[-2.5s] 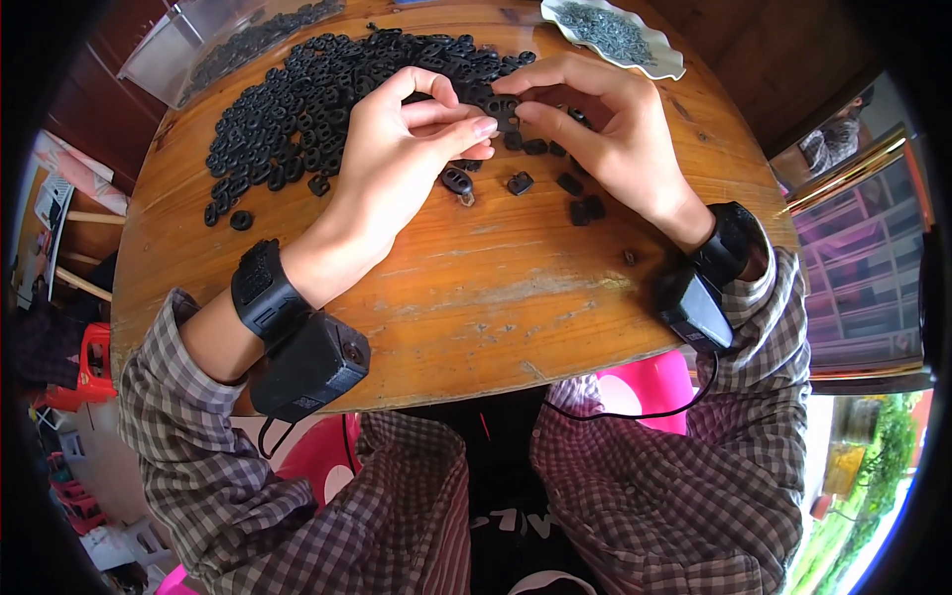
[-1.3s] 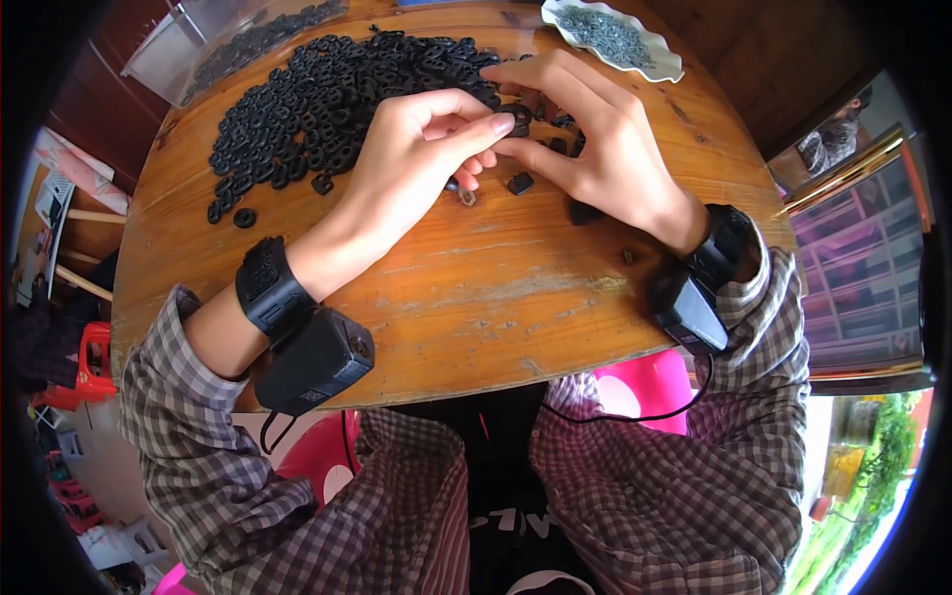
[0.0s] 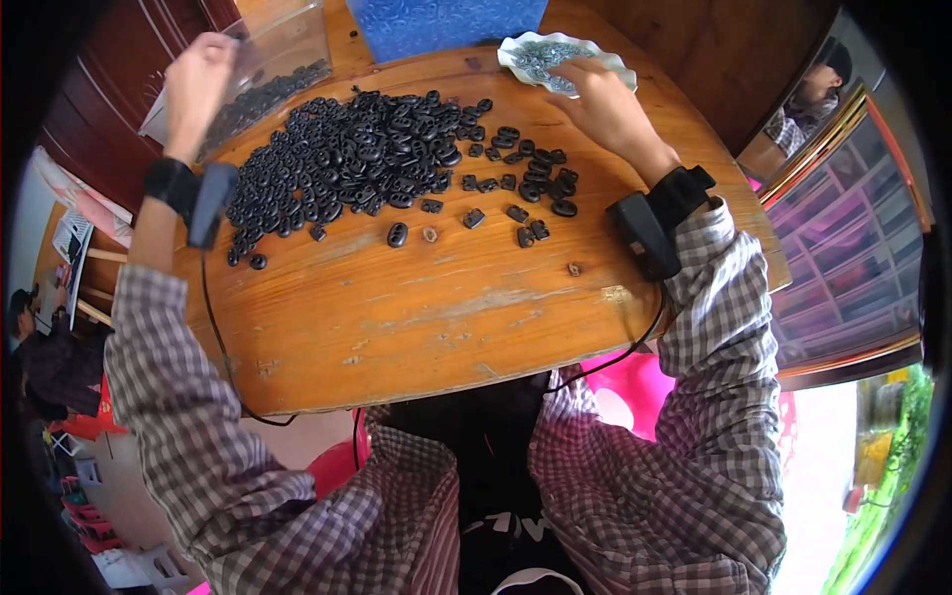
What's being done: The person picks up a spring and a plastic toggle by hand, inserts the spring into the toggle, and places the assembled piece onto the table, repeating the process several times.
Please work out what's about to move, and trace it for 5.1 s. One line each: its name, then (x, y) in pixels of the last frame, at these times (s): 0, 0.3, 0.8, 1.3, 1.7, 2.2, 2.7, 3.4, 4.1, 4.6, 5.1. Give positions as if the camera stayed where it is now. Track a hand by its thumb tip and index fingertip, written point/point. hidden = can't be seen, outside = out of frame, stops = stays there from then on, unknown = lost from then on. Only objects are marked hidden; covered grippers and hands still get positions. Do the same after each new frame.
small black toggle plunger: hidden hidden hidden (402, 162) (446, 135) (440, 159) (441, 163) (446, 164) (444, 162) (446, 169) (407, 134)
small metal spring: hidden hidden hidden hidden hidden (466, 147) (454, 164) (452, 162) (453, 163) (450, 162) (414, 126)
left hand: (231, 44)/(222, 48) (188, 72)/(179, 75) (386, 84)/(398, 71) (399, 170)/(399, 157) (427, 140)/(436, 129) (428, 161)/(432, 150) (437, 171)/(438, 163) (442, 174)/(440, 165) (439, 172)/(442, 161) (447, 177)/(443, 167) (402, 140)/(403, 129)
right hand: (546, 93)/(548, 67) (562, 97)/(562, 89) (563, 89)/(559, 85) (563, 86)/(552, 78) (562, 80)/(551, 72) (486, 142)/(477, 134) (471, 160)/(467, 147) (466, 162)/(470, 128) (475, 159)/(474, 147) (463, 160)/(474, 161) (467, 150)/(451, 129)

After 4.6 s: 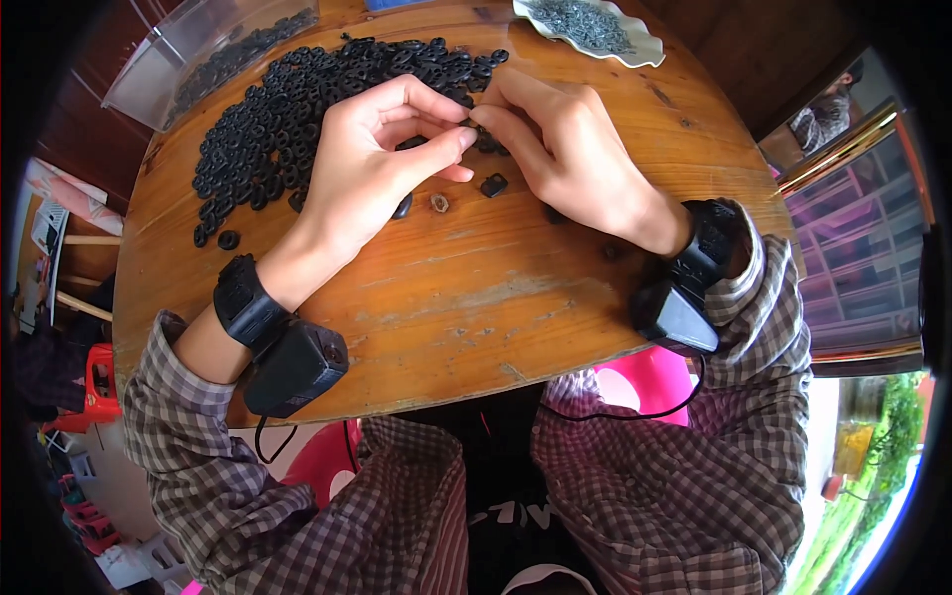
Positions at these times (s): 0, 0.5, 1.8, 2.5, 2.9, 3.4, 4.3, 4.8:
black oval toggle housing: (402, 205) (402, 205) (461, 93) (459, 102) (455, 108) (455, 109) (453, 119) (437, 79)
small black toggle plunger: (466, 125) (415, 82) (441, 100) (449, 114) (450, 122) hidden hidden hidden
small metal spring: (470, 118) (424, 73) (448, 91) hidden hidden hidden hidden hidden
left hand: (466, 136)/(461, 123) (409, 88)/(410, 76) (427, 101)/(433, 95) (436, 114)/(439, 109) (433, 117)/(440, 108) (447, 113)/(447, 89) (452, 128)/(439, 91) (429, 90)/(427, 54)
right hand: (486, 116)/(498, 118) (486, 104)/(467, 79) (492, 103)/(477, 84) (485, 109)/(470, 80) (476, 119)/(466, 97) (470, 125)/(456, 81) (465, 158)/(455, 114) (469, 142)/(462, 82)

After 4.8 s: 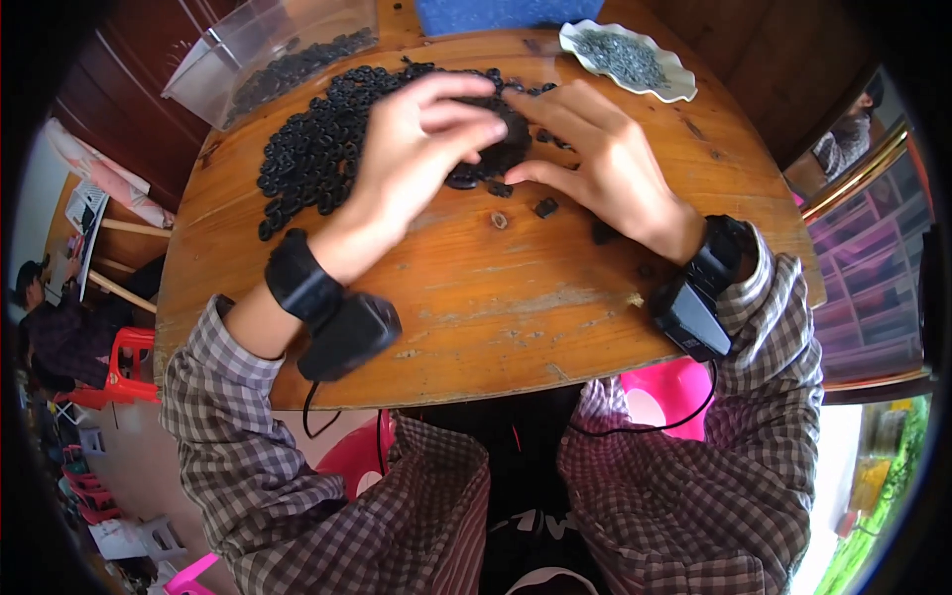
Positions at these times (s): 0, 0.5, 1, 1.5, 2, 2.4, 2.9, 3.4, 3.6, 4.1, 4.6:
black oval toggle housing: (495, 110) (219, 46) hidden hidden hidden hidden hidden hidden hidden hidden hidden
small black toggle plunger: hidden hidden hidden hidden hidden hidden (520, 165) (520, 167) (524, 168) (529, 175) (534, 183)
small metal spring: hidden hidden hidden hidden hidden hidden hidden (519, 143) (523, 153) (524, 163) hidden
left hand: (487, 119)/(484, 85) (209, 33)/(208, 31) (409, 67)/(418, 57) (429, 129)/(422, 126) (447, 131)/(444, 126) (455, 123)/(454, 120) (499, 159)/(509, 149) (508, 171)/(511, 145) (513, 172)/(511, 145) (521, 178)/(516, 148) (525, 181)/(522, 150)
right hand: (521, 168)/(517, 114) (636, 85)/(642, 77) (630, 75)/(628, 76) (645, 74)/(639, 65) (655, 66)/(650, 54) (652, 67)/(646, 55) (652, 69)/(650, 62) (538, 136)/(526, 128) (540, 146)/(523, 140) (542, 156)/(532, 152) (531, 160)/(549, 161)

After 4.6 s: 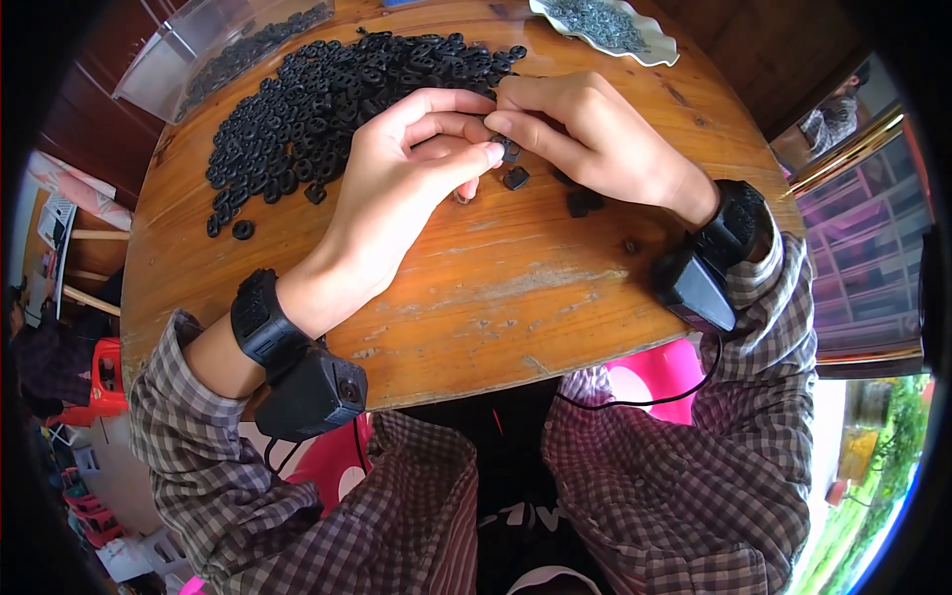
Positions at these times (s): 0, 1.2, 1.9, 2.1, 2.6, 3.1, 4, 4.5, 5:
small black toggle plunger: (506, 149) (502, 110) (447, 103) (442, 100) (439, 103) (465, 111) (478, 126) (481, 129) (491, 130)
small metal spring: hidden hidden (460, 91) (454, 88) (445, 90) (468, 96) (488, 113) (490, 116) (496, 118)
black oval toggle housing: hidden hidden hidden hidden (482, 100) (490, 93) (492, 92) (505, 104) (504, 105)
left hand: (495, 147)/(491, 113) (488, 116)/(501, 106) (466, 107)/(462, 104) (455, 102)/(451, 100) (445, 102)/(463, 102) (456, 106)/(462, 114) (469, 121)/(475, 124) (473, 122)/(483, 127) (478, 124)/(486, 133)
right hand: (502, 123)/(522, 126) (519, 108)/(529, 123) (515, 77)/(544, 107) (527, 74)/(550, 87) (510, 92)/(491, 67) (512, 105)/(498, 85) (510, 103)/(487, 85) (507, 93)/(476, 87) (510, 96)/(486, 93)

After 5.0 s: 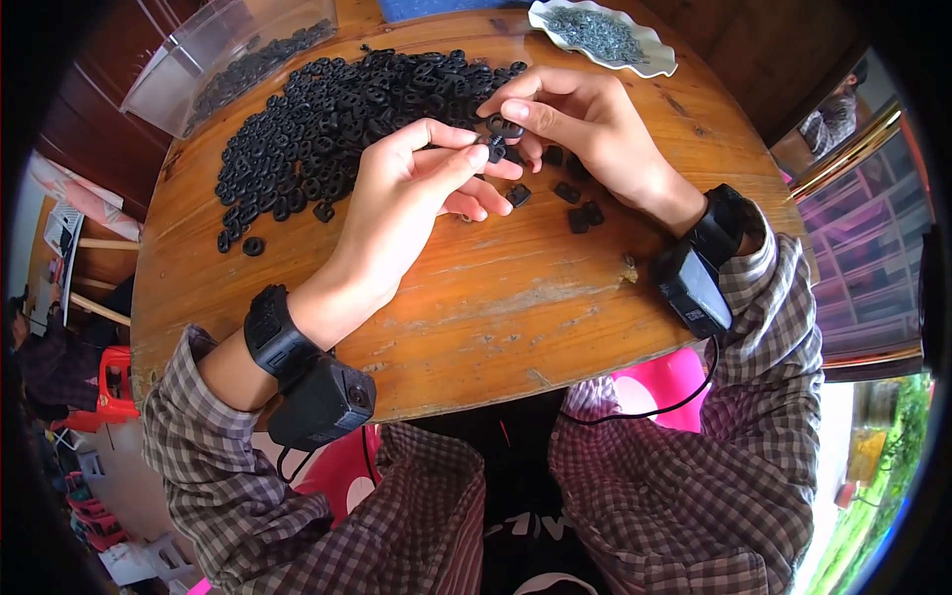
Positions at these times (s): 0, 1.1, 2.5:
right hand: (510, 115)/(487, 112) (509, 121)/(480, 101) (494, 151)/(484, 97)

